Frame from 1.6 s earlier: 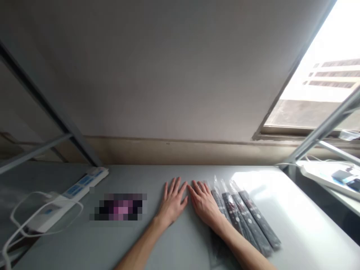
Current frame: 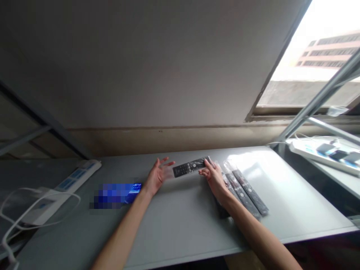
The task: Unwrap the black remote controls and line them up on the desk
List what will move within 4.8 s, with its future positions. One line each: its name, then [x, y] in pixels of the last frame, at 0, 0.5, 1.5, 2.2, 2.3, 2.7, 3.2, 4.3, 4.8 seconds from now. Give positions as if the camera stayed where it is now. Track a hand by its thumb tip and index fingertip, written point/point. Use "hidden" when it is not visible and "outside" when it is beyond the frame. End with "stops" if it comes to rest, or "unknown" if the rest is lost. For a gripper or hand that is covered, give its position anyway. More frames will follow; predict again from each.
black remote control: [191, 167] [188, 164] [179, 169] [187, 174] [186, 171] [172, 177] [169, 192] [171, 204] [171, 204]
clear plastic sleeve: [188, 167] [188, 164] [195, 159] [213, 163] [213, 160] [199, 162] [201, 160] [189, 178] [184, 173]
left hand: [160, 158]/[169, 159] [173, 166]/[172, 163] [174, 168]/[174, 169] [181, 176]/[183, 172] [180, 174]/[181, 169] [177, 168]/[178, 166] [177, 171]/[175, 166] [178, 179]/[178, 166] [177, 180]/[179, 167]
right hand: [204, 160]/[206, 164] [205, 160]/[200, 164] [217, 138]/[209, 139] [218, 153]/[210, 155] [228, 150]/[221, 149] [210, 159]/[208, 152] [215, 157]/[216, 150] [198, 172]/[188, 165] [189, 184]/[183, 173]

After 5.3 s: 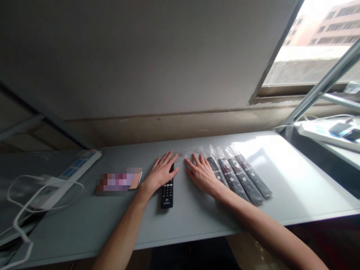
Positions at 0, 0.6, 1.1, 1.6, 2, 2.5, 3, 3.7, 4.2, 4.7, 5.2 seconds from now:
black remote control: [217, 172] [216, 179] [220, 179] [177, 143] [184, 144] [180, 149] [188, 148] [186, 151] [171, 147] [176, 163] [182, 180]
clear plastic sleeve: [215, 170] [217, 180] [217, 181] [162, 136] [178, 133] [177, 147] [189, 147] [198, 144] [211, 131] [204, 142] [200, 145]
left hand: [177, 169]/[177, 156] [177, 169]/[177, 156] [179, 170]/[179, 156] [178, 171]/[178, 157] [167, 150]/[170, 141] [170, 153]/[168, 144] [170, 152]/[169, 150] [171, 152]/[171, 151] [167, 150]/[164, 152] [180, 155]/[181, 158] [188, 164]/[184, 154]
right hand: [189, 170]/[186, 160] [218, 184]/[215, 173] [224, 182]/[222, 163] [185, 156]/[187, 142] [192, 153]/[190, 147] [200, 146]/[200, 154] [213, 137]/[210, 141] [219, 136]/[217, 136] [239, 131]/[238, 129] [225, 137]/[225, 137] [219, 138]/[219, 139]

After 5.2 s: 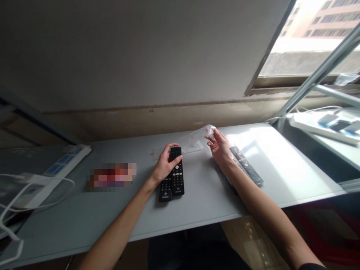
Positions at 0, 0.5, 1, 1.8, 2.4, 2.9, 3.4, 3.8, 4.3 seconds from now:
black remote control: [177, 173] [179, 182] [181, 186] [180, 181] stops
clear plastic sleeve: [196, 136] [190, 138] [183, 144] [181, 147] [179, 147] [178, 148] [178, 148] stops
left hand: [183, 157]/[179, 147] [180, 161]/[182, 158] [188, 167]/[190, 161] [174, 156]/[174, 147] [172, 157]/[171, 147] [179, 161]/[174, 148] [177, 158]/[173, 147] stops
right hand: [214, 130]/[214, 131] [211, 130]/[211, 134] [206, 133]/[207, 137] [198, 142]/[202, 130] [189, 159]/[182, 150] [190, 158]/[183, 149] [188, 155]/[182, 146] [190, 158]/[185, 155] [186, 157]/[184, 150]

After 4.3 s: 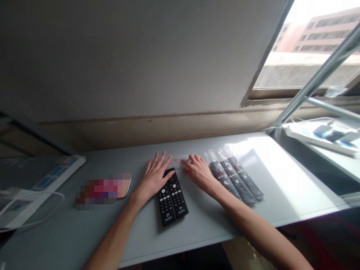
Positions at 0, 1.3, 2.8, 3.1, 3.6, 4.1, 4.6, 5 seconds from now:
black remote control: [176, 194] [176, 194] [176, 194] [176, 194] [176, 194] [176, 194] [182, 204] [181, 206]
black remote control: [223, 178] [216, 178] [181, 155] [183, 154] [166, 150] [184, 178] [186, 181] [187, 184]
clear plastic sleeve: [222, 176] [215, 176] [182, 155] [193, 151] [208, 130] [195, 147] [193, 149] [193, 150]
left hand: [174, 171]/[171, 156] [175, 172]/[177, 157] [164, 156]/[165, 155] [165, 158]/[167, 155] [164, 160]/[160, 154] [189, 179]/[188, 159] [190, 175]/[195, 168] [186, 174]/[193, 165]
right hand: [184, 168]/[182, 161] [216, 184]/[213, 171] [203, 148]/[204, 159] [217, 142]/[213, 146] [234, 136]/[234, 136] [210, 146]/[211, 147] stops

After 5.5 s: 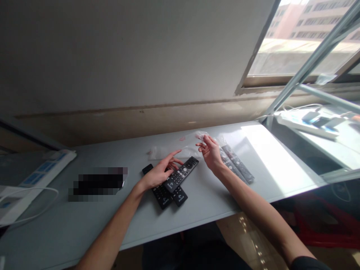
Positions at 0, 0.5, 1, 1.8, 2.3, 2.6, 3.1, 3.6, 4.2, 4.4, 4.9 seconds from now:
black remote control: [177, 194] [177, 194] [167, 195] [170, 195] [170, 191] [169, 188] stops
black remote control: [182, 174] [185, 175] [192, 183] [188, 184] [181, 183] stops
clear plastic sleeve: [187, 140] [178, 144] [165, 157] [168, 153] [160, 150] [175, 145] [176, 148] [175, 149] [169, 151] [169, 151] [170, 153]
left hand: [177, 172]/[182, 152] [181, 176]/[184, 154] [180, 174]/[180, 177] [178, 168]/[181, 169] [175, 166]/[177, 166] [170, 161]/[174, 158] [160, 153]/[165, 147] [158, 152]/[158, 145] [146, 152]/[149, 146] [152, 153]/[156, 147] [155, 153]/[157, 156]
right hand: [203, 135]/[204, 138] [197, 138]/[196, 143] [180, 167]/[185, 170] [185, 150]/[189, 159] [187, 146]/[190, 155] [199, 139]/[201, 142] [194, 146]/[194, 138] [193, 153]/[190, 147] [194, 149]/[189, 151] [187, 154]/[180, 153] [184, 156]/[181, 159]

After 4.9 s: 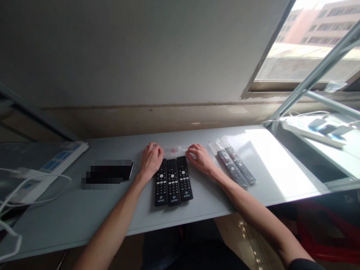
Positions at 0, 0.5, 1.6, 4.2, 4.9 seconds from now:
black remote control in plastic sleeve: [232, 168] [232, 168] [234, 173] [197, 158] [181, 144]
left hand: [161, 150]/[162, 153] [175, 164]/[175, 149] [170, 153]/[173, 147] [169, 146]/[172, 142] [162, 145]/[163, 138]
right hand: [188, 154]/[185, 156] [192, 149]/[186, 146] [236, 181]/[237, 185] [211, 134]/[209, 139] [202, 135]/[199, 142]

